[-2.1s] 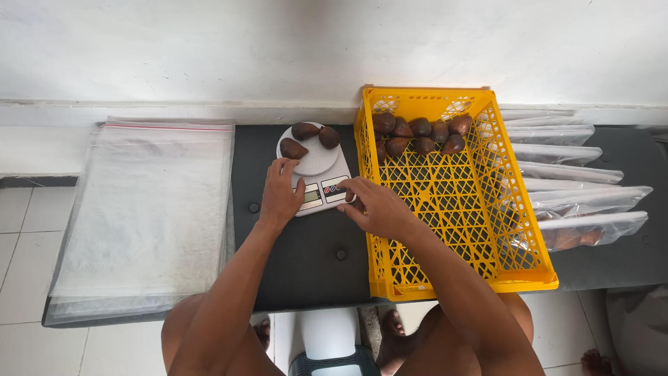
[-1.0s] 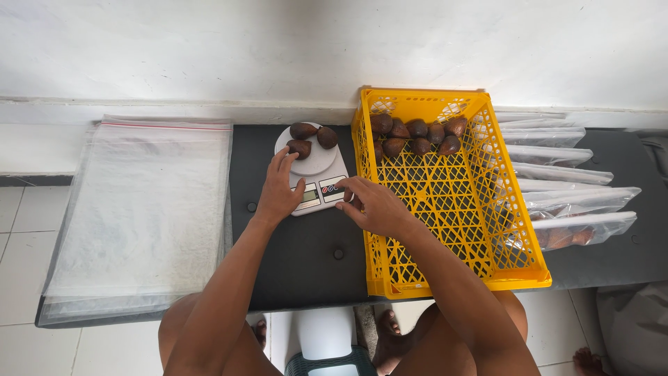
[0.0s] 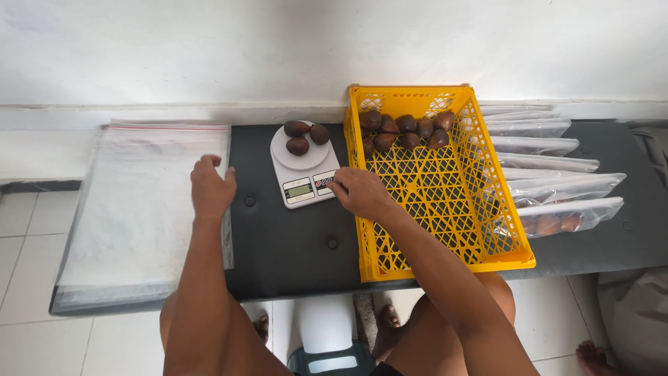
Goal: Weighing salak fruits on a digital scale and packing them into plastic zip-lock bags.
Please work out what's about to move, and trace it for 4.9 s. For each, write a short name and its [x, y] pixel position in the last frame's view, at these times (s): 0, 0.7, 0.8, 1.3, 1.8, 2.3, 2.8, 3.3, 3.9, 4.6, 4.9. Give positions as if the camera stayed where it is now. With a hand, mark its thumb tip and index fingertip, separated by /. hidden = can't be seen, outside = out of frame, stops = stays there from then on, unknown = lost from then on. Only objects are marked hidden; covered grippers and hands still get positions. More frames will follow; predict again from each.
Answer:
clear plastic zip-lock bag: [148, 204] [150, 205] [150, 207] [147, 205] [132, 211] [103, 256] [87, 218] [186, 222] [197, 214] [192, 208] [193, 203]
left hand: [230, 170]/[219, 162] [209, 223]/[203, 219] [208, 225]/[203, 222] [204, 232]/[202, 223] [96, 236]/[109, 218] outside [155, 138]/[177, 111] [255, 289]/[257, 259] [230, 269]/[236, 257] [186, 267]/[190, 259] [145, 285]/[138, 282]
right hand: [331, 182]/[339, 191] [335, 188]/[341, 192] [334, 189]/[340, 192] [335, 188]/[339, 191] [333, 192]/[338, 191] [236, 256]/[236, 186] [261, 254]/[264, 260] [269, 246]/[274, 253] [265, 240]/[274, 237] [268, 245]/[265, 241] [284, 237]/[279, 231]

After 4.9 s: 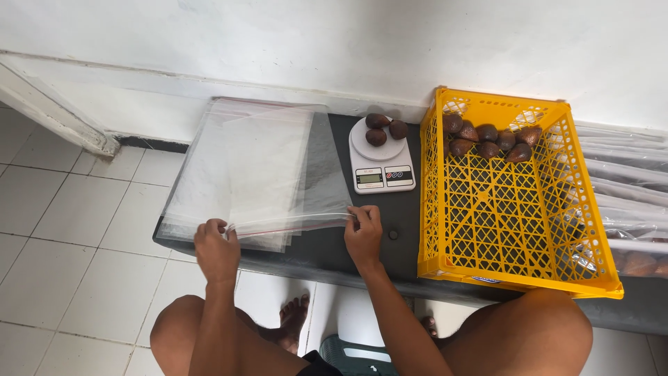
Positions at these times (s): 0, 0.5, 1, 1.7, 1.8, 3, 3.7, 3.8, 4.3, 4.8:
clear plastic zip-lock bag: [284, 167] [290, 174] [300, 173] [298, 184] [299, 182] [296, 177] [306, 187] [306, 187] [305, 189] [298, 178]
left hand: [229, 232]/[225, 227] [243, 221]/[244, 215] [247, 218]/[248, 214] [253, 231]/[243, 211] [259, 232]/[247, 209] [229, 208]/[228, 211] [257, 221]/[256, 212] [259, 221]/[261, 216] [246, 231]/[244, 218] [232, 217]/[226, 205]
right hand: [352, 215]/[349, 209] [355, 213]/[357, 207] [365, 200]/[371, 188] [365, 208]/[376, 189] [373, 201]/[378, 189] [372, 203]/[373, 198] [373, 201]/[377, 193] [371, 201]/[376, 193] [378, 214]/[386, 196] [373, 203]/[371, 197]

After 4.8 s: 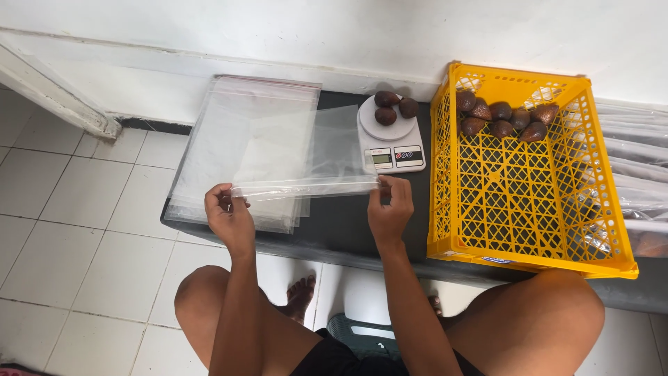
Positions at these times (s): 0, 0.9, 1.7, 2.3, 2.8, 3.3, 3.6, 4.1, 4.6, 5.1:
clear plastic zip-lock bag: [305, 159] [314, 173] [311, 165] [307, 163] [318, 162] [322, 176] [319, 169] [308, 160] [315, 164] [314, 165]
left hand: [238, 198]/[231, 187] [262, 201]/[266, 201] [244, 194]/[241, 180] [241, 190]/[237, 184] [256, 190]/[255, 184] [257, 208]/[257, 198] [259, 188]/[255, 177] [244, 185]/[251, 176] [253, 193]/[247, 187] [258, 199]/[254, 188]
right hand: [381, 184]/[380, 178] [384, 191]/[382, 179] [385, 185]/[381, 172] [378, 181]/[378, 171] [383, 182]/[391, 166] [396, 188]/[401, 172] [387, 182]/[394, 167] [372, 182]/[374, 168] [389, 180]/[388, 172] [379, 183]/[380, 172]

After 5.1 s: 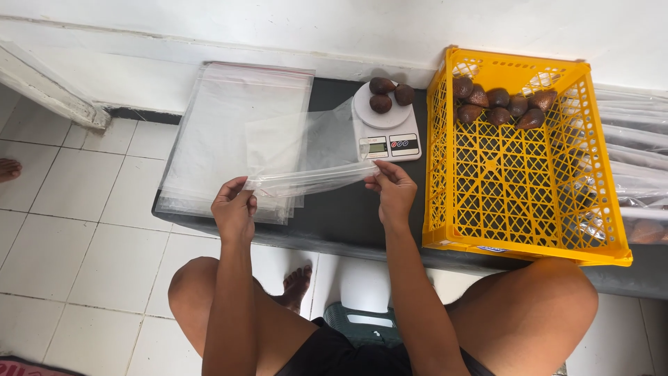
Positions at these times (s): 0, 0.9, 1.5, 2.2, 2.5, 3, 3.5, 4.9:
clear plastic zip-lock bag: [309, 156] [311, 162] [313, 161] [313, 159] [318, 164] [324, 174] [326, 184] [313, 177]
left hand: [252, 191]/[247, 180] [261, 191]/[254, 182] [245, 181]/[237, 177] [256, 184]/[254, 176] [266, 189]/[274, 189] [274, 197]/[274, 208] [259, 186]/[262, 190] [241, 188]/[240, 174]
right hand: [376, 174]/[376, 162] [379, 185]/[377, 162] [385, 174]/[390, 163] [382, 174]/[379, 167] [390, 178]/[386, 177] [387, 168]/[387, 163] [392, 172]/[386, 169] [372, 192]/[372, 185]

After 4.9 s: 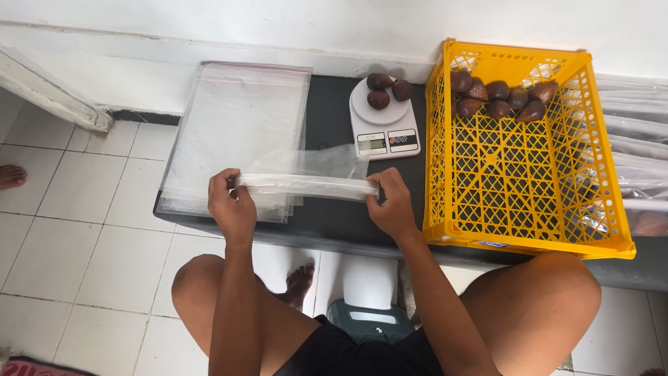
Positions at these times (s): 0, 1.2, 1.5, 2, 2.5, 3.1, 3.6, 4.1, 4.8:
left hand: [238, 187]/[237, 173] [251, 191]/[249, 186] [249, 198]/[251, 204] [253, 183]/[259, 188] [258, 188]/[254, 179] [252, 177]/[233, 165] [248, 180]/[254, 173] [251, 183]/[244, 177] [253, 201]/[241, 182]
right hand: [369, 189]/[368, 181] [378, 176]/[372, 173] [385, 181]/[385, 187] [380, 167]/[373, 167] [375, 180]/[379, 169] [368, 177]/[374, 179] [363, 179]/[375, 166] [387, 179]/[388, 170] [377, 190]/[376, 180]

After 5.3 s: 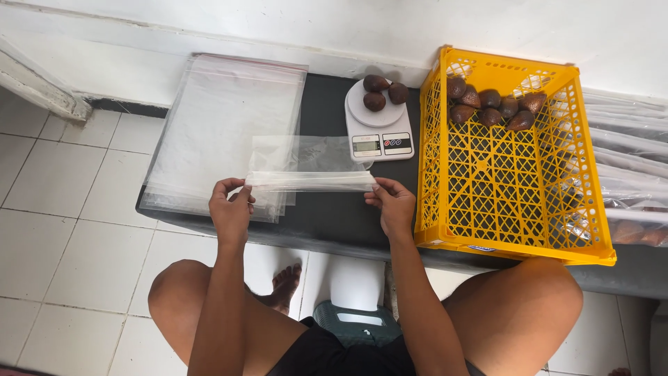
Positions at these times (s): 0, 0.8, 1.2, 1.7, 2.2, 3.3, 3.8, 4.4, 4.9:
clear plastic zip-lock bag: [310, 167] [320, 163] [331, 168] [325, 178] [324, 180] [295, 174] [297, 172] [309, 176] [315, 170]
left hand: [248, 189]/[244, 184] [258, 179]/[256, 173] [268, 183]/[265, 176] [263, 181]/[261, 180] [264, 180]/[263, 186] [225, 180]/[222, 171] [211, 171]/[211, 168] [242, 179]/[233, 178] [248, 178]/[240, 168]
right hand: [374, 187]/[375, 180] [392, 173]/[395, 166] [400, 161]/[399, 156] [390, 169]/[385, 162] [386, 172]/[382, 164] [367, 186]/[370, 173] [376, 180]/[370, 175] [378, 179]/[385, 183] [385, 177]/[388, 171]

